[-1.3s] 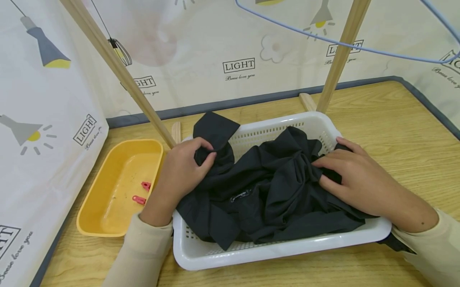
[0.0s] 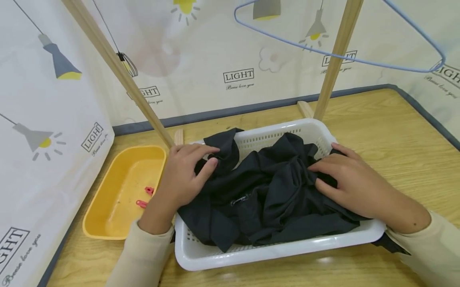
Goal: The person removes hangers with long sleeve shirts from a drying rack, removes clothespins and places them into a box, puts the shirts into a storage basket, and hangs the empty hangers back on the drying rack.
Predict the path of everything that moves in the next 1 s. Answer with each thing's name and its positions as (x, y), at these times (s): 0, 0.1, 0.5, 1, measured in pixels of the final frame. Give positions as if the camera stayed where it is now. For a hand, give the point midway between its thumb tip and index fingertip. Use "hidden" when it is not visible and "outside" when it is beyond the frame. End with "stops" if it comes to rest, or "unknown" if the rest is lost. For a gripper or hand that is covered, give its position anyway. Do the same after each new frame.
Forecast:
left hand: (220, 155) (221, 158) (225, 167) (217, 172)

